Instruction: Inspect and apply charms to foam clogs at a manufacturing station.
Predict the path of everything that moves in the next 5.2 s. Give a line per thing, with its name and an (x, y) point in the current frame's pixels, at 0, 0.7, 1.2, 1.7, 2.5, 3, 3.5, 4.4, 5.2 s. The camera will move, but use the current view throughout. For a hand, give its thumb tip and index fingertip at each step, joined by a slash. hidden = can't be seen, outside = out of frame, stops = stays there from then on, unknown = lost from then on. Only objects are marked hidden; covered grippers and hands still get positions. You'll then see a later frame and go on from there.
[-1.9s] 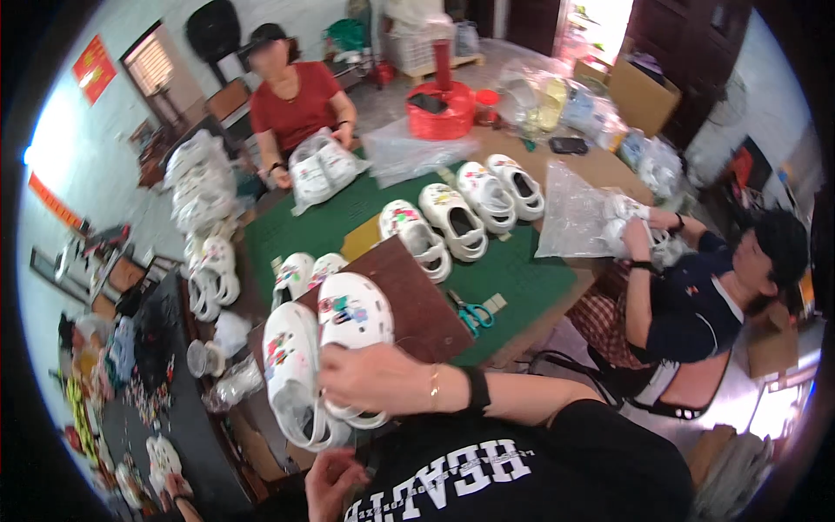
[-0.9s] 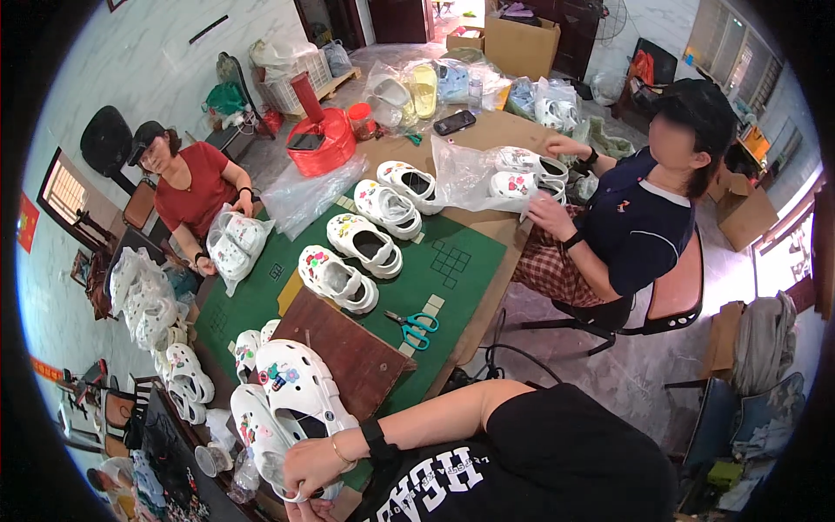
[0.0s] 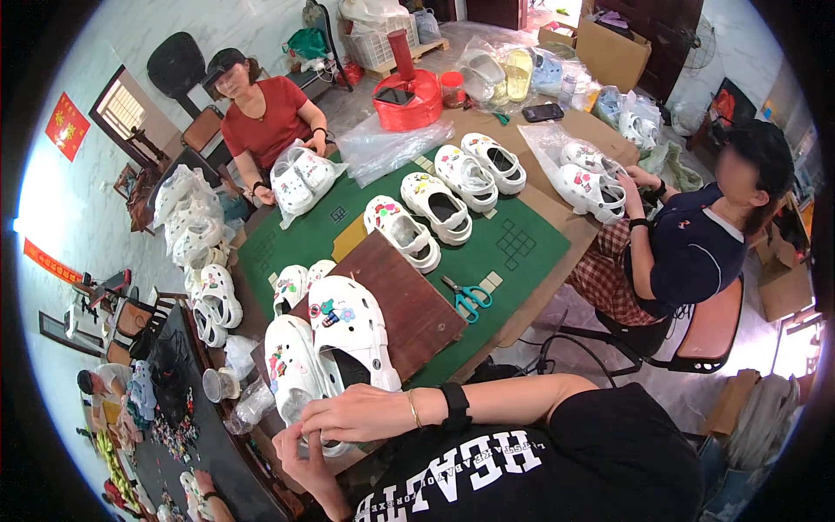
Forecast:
pair of white clogs with flower and star charms: (329, 355) (329, 358) (314, 373) (327, 363) (454, 287) (537, 213) (529, 224) (513, 245) (513, 245)
thin clear plastic string: hidden hidden (343, 406) outside (212, 493) (245, 462) (288, 420) (423, 338) (431, 362)
left hand: (313, 431)/(302, 425) (250, 441)/(251, 435) (341, 421)/(340, 412) outside (226, 497)/(224, 486) (254, 448)/(250, 440) (307, 435)/(302, 428) (413, 364)/(419, 358) (413, 431)/(414, 426)
right hand: (329, 439)/(313, 433) (389, 405)/(369, 399) (371, 405)/(343, 405) (365, 421)/(330, 412) (514, 262)/(496, 258) (568, 206)/(562, 198) (481, 185)/(479, 179) (422, 272)/(422, 283) (455, 148)/(435, 153)

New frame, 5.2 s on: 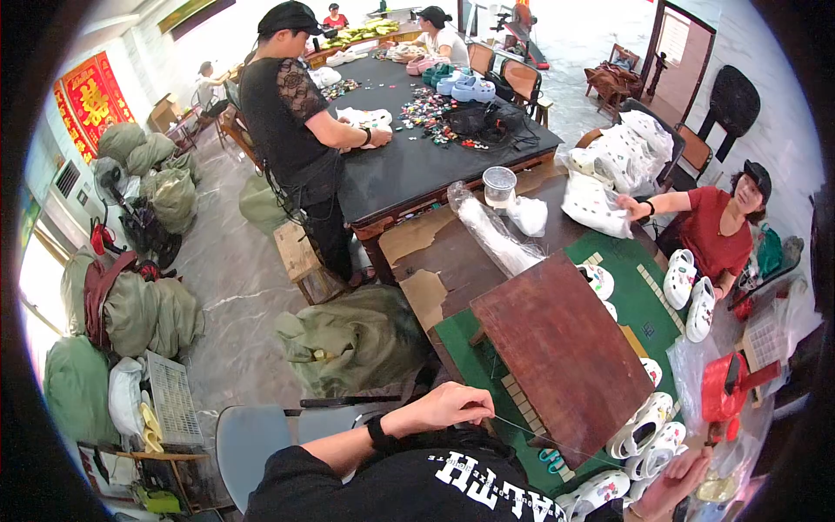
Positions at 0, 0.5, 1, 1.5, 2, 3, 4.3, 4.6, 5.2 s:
pair of white clogs with pink round charms: (599, 287) (599, 287) (599, 287) (599, 287) (587, 292) (601, 234) (554, 352) stops
thin clear plastic string: (555, 441) (542, 435) (524, 401) hidden hidden hidden hidden hidden hidden
left hand: (487, 416)/(488, 415) (482, 401)/(485, 400) (472, 346)/(475, 348) (476, 264)/(477, 271) (555, 285)/(559, 283) (586, 233)/(582, 230) (482, 327)/(518, 300) (487, 338)/(515, 314) (478, 361)/(489, 351)
right hand: (705, 456)/(705, 440) (689, 481)/(691, 470) (678, 479)/(684, 463) (554, 376)/(556, 369) (543, 387)/(550, 374) (539, 380)/(548, 371) (552, 432)/(553, 423) (553, 431)/(558, 420) (540, 423)/(546, 414)

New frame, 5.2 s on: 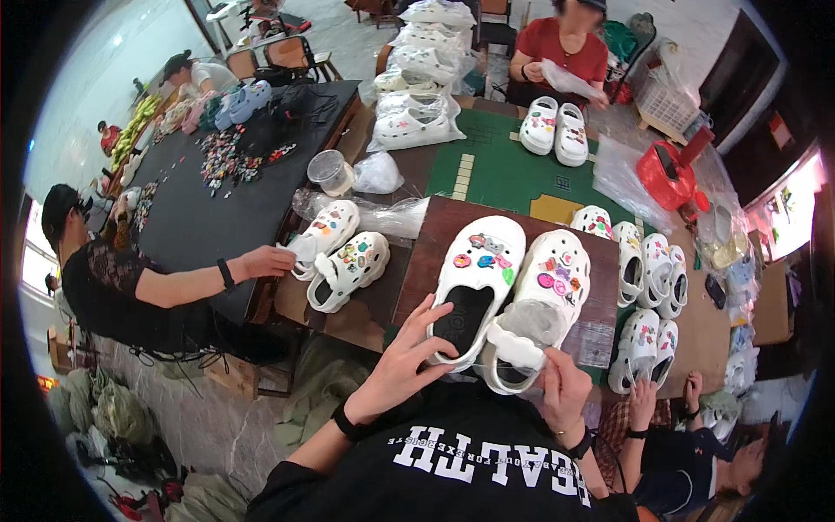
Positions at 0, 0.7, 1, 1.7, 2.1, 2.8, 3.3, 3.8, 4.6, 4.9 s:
left hand: (449, 368)/(450, 356) (502, 380)/(498, 370) (501, 381)/(494, 372) (513, 386)/(532, 356) (511, 384)/(532, 351) (459, 386)/(468, 373) (491, 382)/(503, 364) (508, 360)/(518, 336) (532, 340)/(528, 342) (525, 358)/(517, 356)
right hand: (547, 366)/(546, 355) (517, 383)/(511, 371) (540, 367)/(539, 360) (569, 322)/(564, 319) (569, 334)/(560, 325) (547, 328)/(540, 314) (542, 328)/(541, 325) (555, 323)/(548, 317) (555, 315)/(548, 309) (555, 316)/(548, 310)

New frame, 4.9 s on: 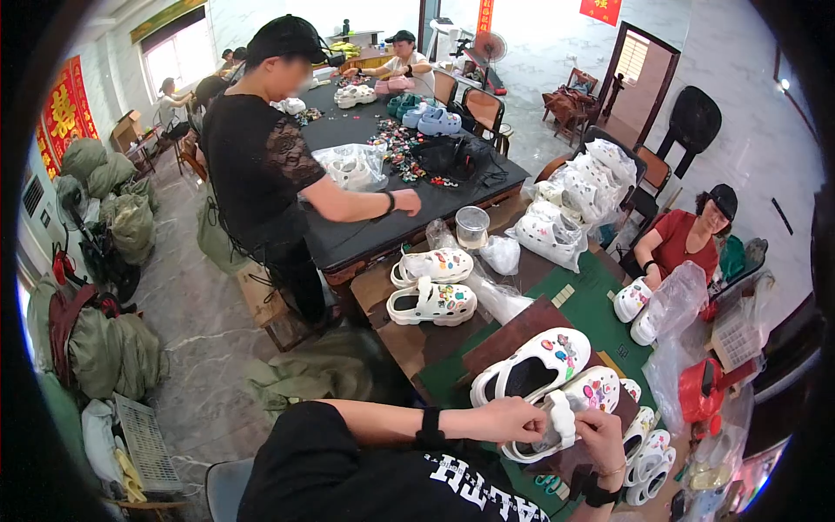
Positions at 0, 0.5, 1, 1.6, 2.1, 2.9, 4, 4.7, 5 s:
pair of white clogs with pink round charms: (555, 391) (551, 391) (555, 390) (553, 390) (555, 389) (559, 385) (560, 386) (574, 379) (577, 381)
left hand: (538, 438)/(531, 436) (544, 425)/(541, 427) (544, 428)/(534, 430) (541, 424)/(543, 427) (543, 426)/(534, 435) (536, 438)/(525, 442) (531, 438)/(524, 440) (440, 400)/(437, 401) (439, 381)/(440, 382)
right hand: (573, 425)/(571, 418) (567, 432)/(564, 424) (571, 430)/(567, 425) (565, 432)/(564, 445) (565, 431)/(559, 439) (560, 433)/(554, 444) (559, 433)/(550, 429) (539, 420)/(543, 408) (502, 415)/(514, 413)

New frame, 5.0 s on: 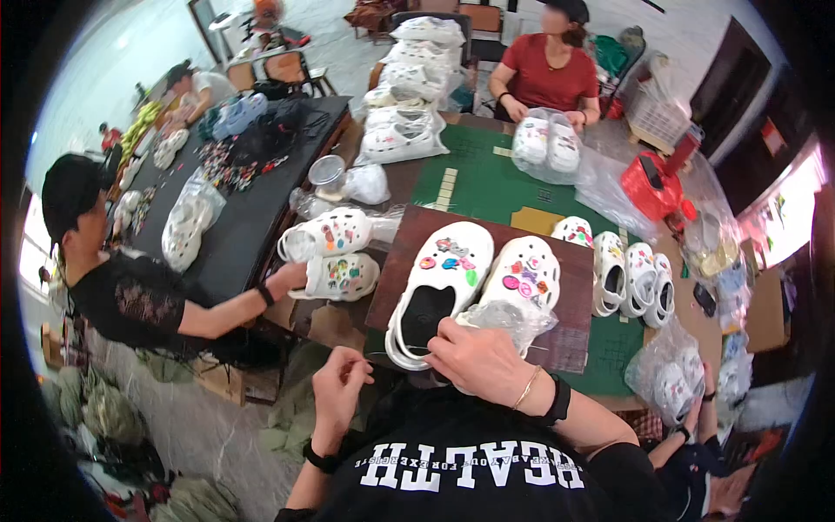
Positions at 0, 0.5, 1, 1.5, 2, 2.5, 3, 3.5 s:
pair of white clogs with pink round charms: (476, 290) (478, 301) (473, 298) (479, 298) (495, 307) (631, 361) (621, 360) (631, 356)
thin clear plastic string: (378, 356) (391, 303) (406, 246) (411, 277) (416, 309) (404, 282) (405, 299) (470, 308)
left hand: (360, 363)/(362, 364) (214, 322)/(218, 306) (374, 267)/(380, 267) (406, 268)/(411, 271) (392, 275)/(400, 275) (374, 291)/(379, 290) (366, 317)/(373, 316) (446, 309)/(448, 305)
right hand: (433, 362)/(443, 353) (492, 354)/(499, 331) (471, 368)/(498, 334) (444, 343)/(493, 324) (514, 337)/(529, 333) (642, 377)/(650, 378) (635, 371)/(642, 370) (513, 329)/(511, 275)

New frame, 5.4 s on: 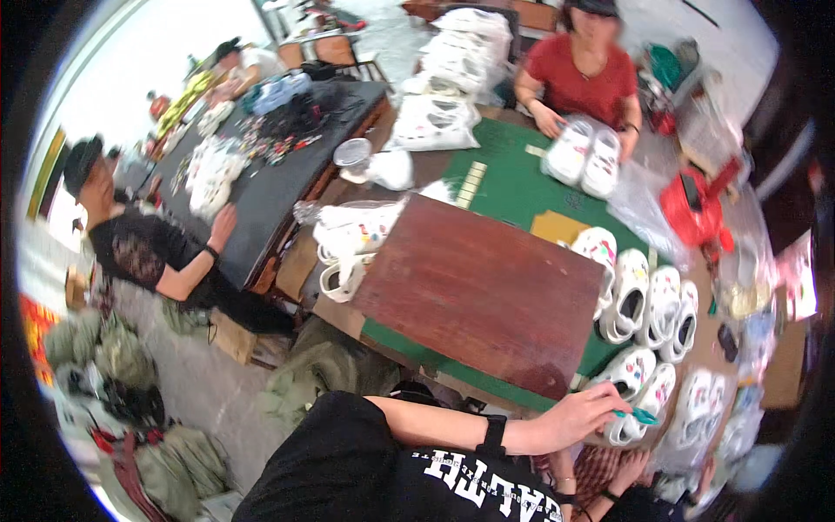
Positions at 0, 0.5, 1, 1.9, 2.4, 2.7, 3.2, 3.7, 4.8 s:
pair of white clogs with orange and green charms: (352, 248) (352, 248) (352, 248) (361, 255) (310, 236) (410, 244) (451, 266) (455, 268) (447, 269)
teal-handled scissors: (635, 416) (206, 197) (231, 209) (221, 221) (221, 221) (221, 221) (221, 221) hidden hidden
left hand: (605, 411)/(620, 401) (291, 237)/(296, 235) (250, 249)/(254, 243) (348, 269)/(351, 263) (295, 266)/(285, 259) (368, 275)/(353, 264) (378, 261)/(387, 243) (396, 284)/(410, 263) (391, 331)/(401, 304)
right hand: (583, 432)/(576, 434) (543, 401)/(536, 406) (509, 435)/(505, 437) (518, 405)/(514, 405) (565, 412)/(558, 405) (574, 397)/(567, 387) (577, 396)/(577, 387) (458, 367)/(459, 344) (460, 366)/(456, 347)

